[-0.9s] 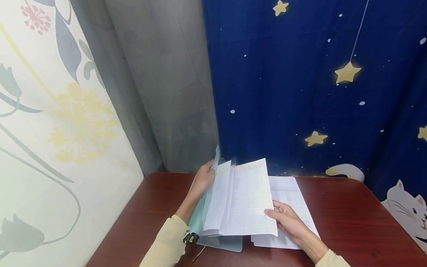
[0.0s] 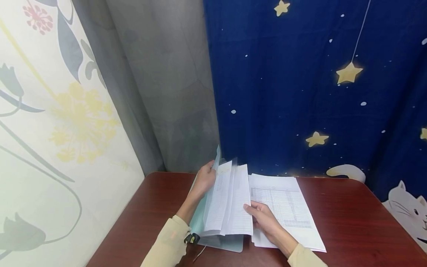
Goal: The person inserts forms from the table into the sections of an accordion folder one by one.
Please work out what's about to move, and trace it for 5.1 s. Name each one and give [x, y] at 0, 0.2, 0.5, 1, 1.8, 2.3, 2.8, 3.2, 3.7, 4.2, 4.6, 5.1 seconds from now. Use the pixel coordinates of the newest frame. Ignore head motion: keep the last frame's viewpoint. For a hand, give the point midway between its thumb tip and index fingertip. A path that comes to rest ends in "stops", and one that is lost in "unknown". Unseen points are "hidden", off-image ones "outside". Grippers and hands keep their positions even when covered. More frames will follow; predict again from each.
right hand: [239, 205] [235, 208] [229, 210] [222, 214] [228, 214] [246, 219] [276, 215] [293, 212] [300, 220] [305, 225] [306, 227] [310, 224]

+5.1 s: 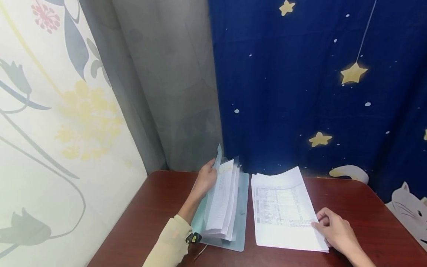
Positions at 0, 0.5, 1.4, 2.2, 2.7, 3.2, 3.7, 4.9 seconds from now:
white form with printed table: [286, 208] [288, 209] [274, 196] [263, 197] [255, 197] [250, 198] [245, 198] [236, 201]
right hand: [313, 224] [316, 220] [300, 216] [289, 215] [279, 214] [271, 215] [259, 215] [235, 217]

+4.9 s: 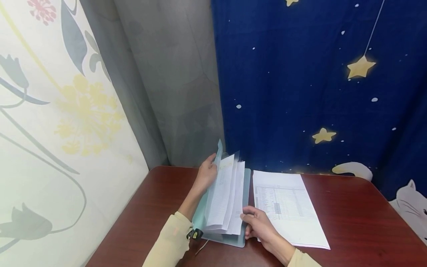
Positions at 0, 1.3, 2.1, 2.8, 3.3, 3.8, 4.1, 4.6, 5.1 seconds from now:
white form with dark gray block: [286, 206] [286, 206] [286, 206] [286, 206] [286, 206] [286, 206] [291, 216] stops
right hand: [236, 214] [235, 212] [261, 209] [299, 210] [306, 219] [308, 221] stops

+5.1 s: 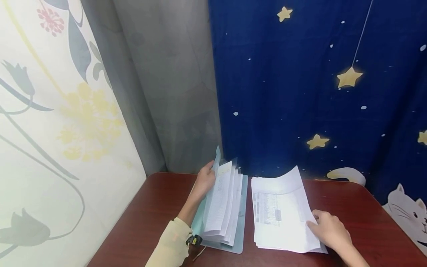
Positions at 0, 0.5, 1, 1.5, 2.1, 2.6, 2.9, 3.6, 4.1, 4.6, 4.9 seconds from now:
white form with dark gray block: [283, 210] [282, 205] [283, 199] [270, 186] [249, 186] [239, 189] [233, 190] [227, 192] [224, 195] [220, 197] [220, 196]
right hand: [307, 224] [304, 221] [303, 211] [291, 197] [271, 194] [255, 197] [248, 197] [238, 198] [228, 200] [222, 206] [219, 206]

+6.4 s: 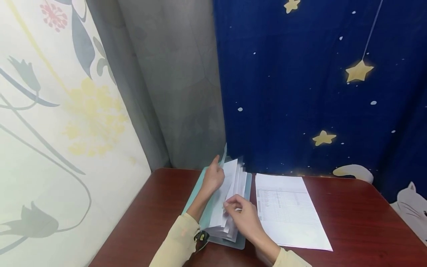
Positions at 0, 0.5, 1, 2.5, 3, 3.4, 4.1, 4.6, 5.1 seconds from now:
white form with printed table: [288, 208] [288, 208] [288, 208] [288, 208] [288, 208] [289, 210] [288, 210] [287, 207] [282, 195]
right hand: [220, 205] [238, 214] [265, 215] [313, 218] [315, 219] [310, 225] [306, 222] [305, 215] [302, 206]

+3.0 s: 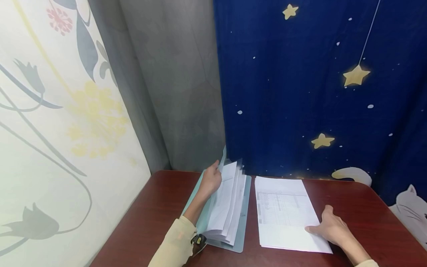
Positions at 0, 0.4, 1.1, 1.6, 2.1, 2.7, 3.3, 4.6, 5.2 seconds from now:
white form with printed table: [288, 211] [288, 210] [287, 210] [286, 205] [282, 194] [269, 190] [265, 191] [245, 196] [239, 198]
right hand: [315, 221] [310, 227] [306, 224] [305, 217] [301, 208] [288, 204] [281, 207] [250, 209] [239, 210]

